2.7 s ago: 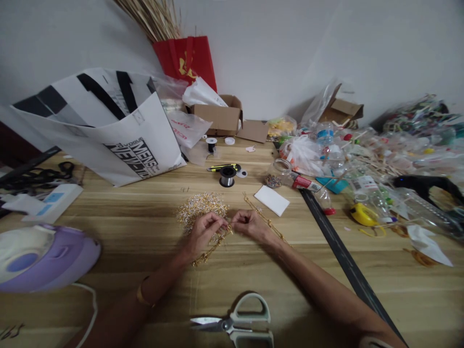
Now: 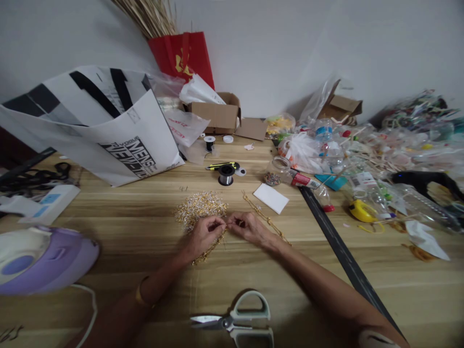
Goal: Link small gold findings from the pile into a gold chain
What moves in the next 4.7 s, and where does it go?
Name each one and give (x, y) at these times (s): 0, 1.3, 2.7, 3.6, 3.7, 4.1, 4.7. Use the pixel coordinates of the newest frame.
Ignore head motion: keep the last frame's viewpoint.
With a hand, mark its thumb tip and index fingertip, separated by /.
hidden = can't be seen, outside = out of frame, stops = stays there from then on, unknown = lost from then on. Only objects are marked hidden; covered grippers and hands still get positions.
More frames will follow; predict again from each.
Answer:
right hand: (229, 227)/(229, 229) (228, 224)/(231, 226) (233, 225)/(233, 228) (229, 222)/(230, 225) (229, 222)/(229, 226) (228, 223)/(228, 226) (229, 222)/(227, 220)

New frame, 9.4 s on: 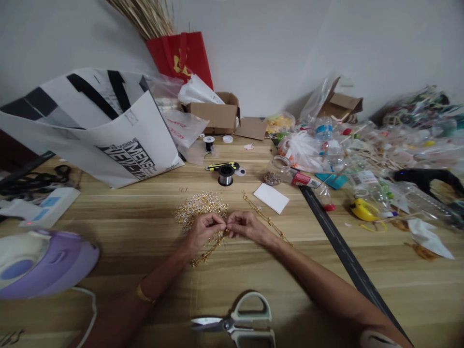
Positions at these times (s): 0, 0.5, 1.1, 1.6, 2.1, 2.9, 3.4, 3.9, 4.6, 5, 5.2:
right hand: (225, 226)/(227, 229) (227, 223)/(229, 225) (226, 226)/(224, 226) (227, 224)/(228, 226) (230, 217)/(232, 221) (233, 216)/(234, 218) (231, 221)/(233, 224) (224, 230)/(227, 230) (232, 219)/(230, 223) stops

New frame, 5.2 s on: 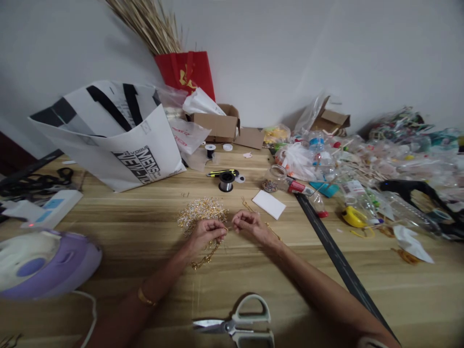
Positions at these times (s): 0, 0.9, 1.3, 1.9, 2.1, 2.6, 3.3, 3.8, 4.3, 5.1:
white-handled scissors: (235, 328) (235, 328) (240, 313) (248, 254) (244, 248) (242, 244) (250, 247) (251, 249) (250, 249) (254, 251)
left hand: (229, 232)/(225, 232) (224, 227)/(222, 226) (224, 226)/(221, 225) (226, 227)/(223, 228) (227, 229)/(225, 229) (228, 230)/(226, 230) (223, 225)/(221, 224) (223, 226)/(222, 223) (226, 229)/(225, 225) (229, 234)/(228, 230)
right hand: (234, 221)/(234, 225) (244, 332)/(232, 311) (254, 331)/(238, 305) (242, 277)/(243, 247) (238, 268)/(239, 242) (236, 262)/(236, 240) (246, 257)/(243, 251) (252, 256)/(243, 253) (251, 259)/(242, 252) (254, 258)/(249, 258)

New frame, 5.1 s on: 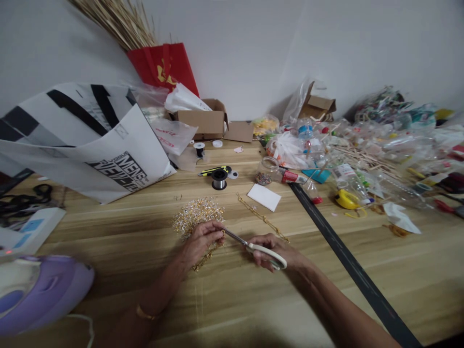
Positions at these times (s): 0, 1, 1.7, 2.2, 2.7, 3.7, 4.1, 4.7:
white-handled scissors: (253, 247) (259, 254) (242, 291) stops
right hand: (253, 255)/(248, 256) (260, 270)/(254, 262) (240, 274)/(240, 272) (224, 229)/(226, 233) stops

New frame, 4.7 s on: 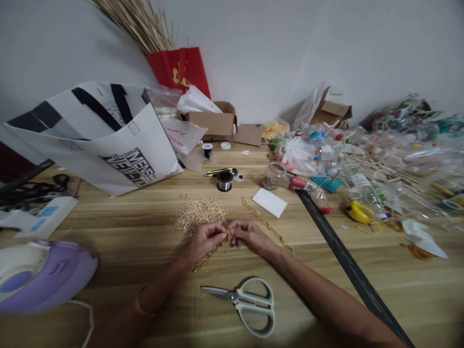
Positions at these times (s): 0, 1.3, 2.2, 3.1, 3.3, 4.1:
right hand: (229, 231)/(229, 235) (225, 235)/(228, 233) (234, 221)/(236, 226) (235, 221)/(235, 225) (234, 224)/(233, 227) (230, 228)/(231, 229)

